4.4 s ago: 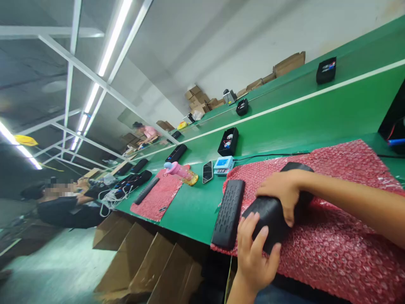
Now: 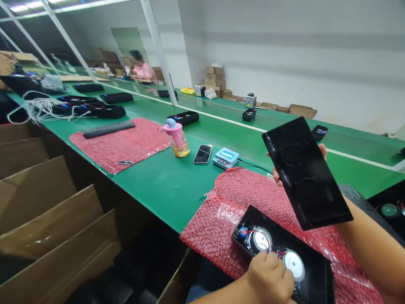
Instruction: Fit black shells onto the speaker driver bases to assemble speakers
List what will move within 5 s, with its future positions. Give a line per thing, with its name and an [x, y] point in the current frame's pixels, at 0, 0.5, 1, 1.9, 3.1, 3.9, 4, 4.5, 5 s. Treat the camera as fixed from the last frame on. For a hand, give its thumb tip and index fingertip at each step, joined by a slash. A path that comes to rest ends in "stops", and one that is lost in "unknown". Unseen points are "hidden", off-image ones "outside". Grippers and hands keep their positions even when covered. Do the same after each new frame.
black patterned speaker shell: [306, 173] [316, 196] [305, 214] [294, 254] [285, 248] [287, 251] [288, 252] [291, 252] [291, 251]
black speaker driver base: [283, 256] [283, 260] [286, 258] [288, 278] [281, 272] [283, 278] [283, 279] [285, 281] [286, 281]
left hand: [310, 292]/[282, 286] outside/[284, 284] [264, 268]/[239, 218] [266, 267]/[241, 221] [266, 265]/[243, 222] [264, 267]/[241, 221] stops
right hand: [313, 144]/[268, 157] [322, 167]/[279, 176] [283, 191]/[275, 206] [266, 249]/[273, 207] [265, 252]/[269, 209] [261, 252]/[266, 211] stops

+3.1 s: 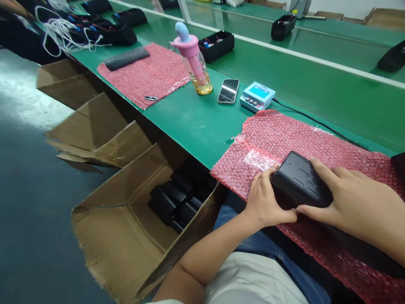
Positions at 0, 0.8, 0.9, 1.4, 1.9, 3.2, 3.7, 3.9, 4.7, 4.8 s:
black speaker with shell fitted: [399, 169] [399, 169] [399, 169] [399, 169] [399, 169] [399, 169] outside outside outside outside
black patterned speaker shell: [332, 207] [336, 211] [336, 212] [339, 212] [339, 212] [353, 211] [349, 212] [344, 211] [239, 135] [244, 134]
black speaker driver base: [316, 225] [318, 230] [318, 231] [320, 232] [320, 232] hidden hidden hidden hidden hidden
left hand: [296, 212]/[275, 170] [291, 212]/[275, 169] [291, 212]/[275, 169] [290, 210]/[273, 168] [289, 210]/[270, 168] [322, 205]/[336, 146] [315, 234]/[371, 196] [308, 222]/[362, 191] [248, 145]/[251, 106] [253, 150]/[268, 113]
right hand: [299, 203]/[311, 162] [294, 202]/[307, 163] [294, 202]/[307, 164] [295, 203]/[305, 164] [295, 202]/[306, 163] [301, 198]/[305, 163] outside outside outside outside/[403, 150]

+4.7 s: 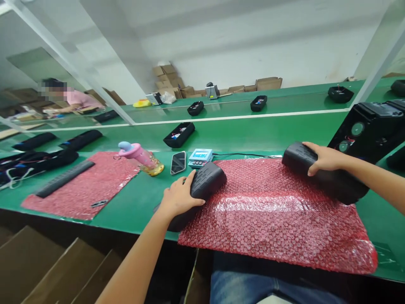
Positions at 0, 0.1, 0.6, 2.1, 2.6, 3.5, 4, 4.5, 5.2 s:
black speaker with shell fitted: [324, 173] [317, 177] [284, 197] [282, 200] [283, 198] [280, 197] [274, 197] stops
black patterned speaker shell: [192, 195] [192, 194] [190, 194] [190, 194] [190, 194] [190, 194] [198, 189] [195, 186] [193, 188]
left hand: [203, 198]/[193, 170] [207, 200]/[204, 170] [258, 212]/[261, 182] [258, 209]/[262, 181] [258, 209]/[261, 180] [237, 197]/[233, 166] [201, 187]/[195, 173] [200, 185]/[194, 172] [195, 196]/[194, 171]
right hand: [307, 171]/[304, 143] [302, 181]/[286, 152] [283, 203]/[255, 179] [275, 197]/[260, 180] [268, 195]/[256, 187] [269, 193]/[255, 184] [267, 192]/[255, 184] [267, 191]/[256, 184] [267, 192]/[257, 182]

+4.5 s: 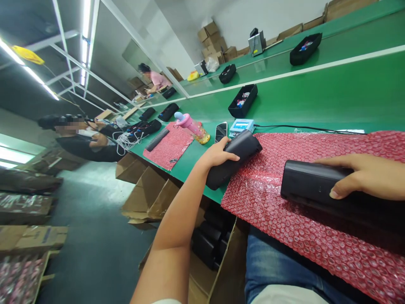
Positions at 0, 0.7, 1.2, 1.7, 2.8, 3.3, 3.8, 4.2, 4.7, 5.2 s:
black speaker with shell fitted: [342, 196] [341, 196] [344, 199] [346, 200] hidden [386, 76] [382, 82] [392, 73] stops
black patterned speaker shell: [234, 159] [232, 160] [232, 161] [232, 162] [227, 164] [225, 163] stops
black speaker driver base: [243, 101] [243, 101] [243, 101] [243, 101] [243, 101] [243, 101] [243, 101] [224, 67] [218, 64] [186, 62]
left hand: [239, 158]/[233, 143] [233, 169]/[233, 142] [234, 167]/[233, 143] [231, 174]/[235, 141] [231, 174]/[233, 141] [227, 176]/[231, 142] [224, 171]/[228, 142] stops

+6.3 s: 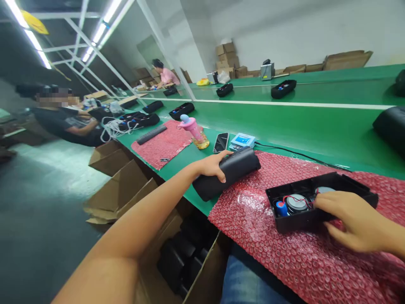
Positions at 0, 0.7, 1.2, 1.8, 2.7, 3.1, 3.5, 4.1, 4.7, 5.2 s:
black speaker driver base: hidden [324, 198] [309, 199] [307, 199] [308, 200] [308, 200] [308, 200] [309, 200] stops

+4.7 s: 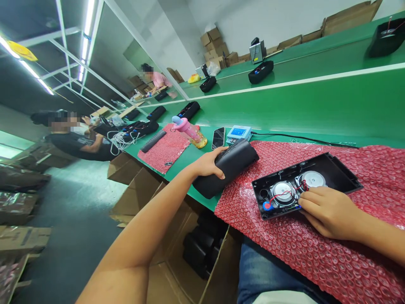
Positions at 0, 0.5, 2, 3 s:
black speaker driver base: [306, 186] [304, 186] [298, 185] [299, 185]
right hand: [304, 207]/[303, 212] [312, 204]/[303, 194] [314, 190]/[316, 193] [313, 190]/[312, 193]

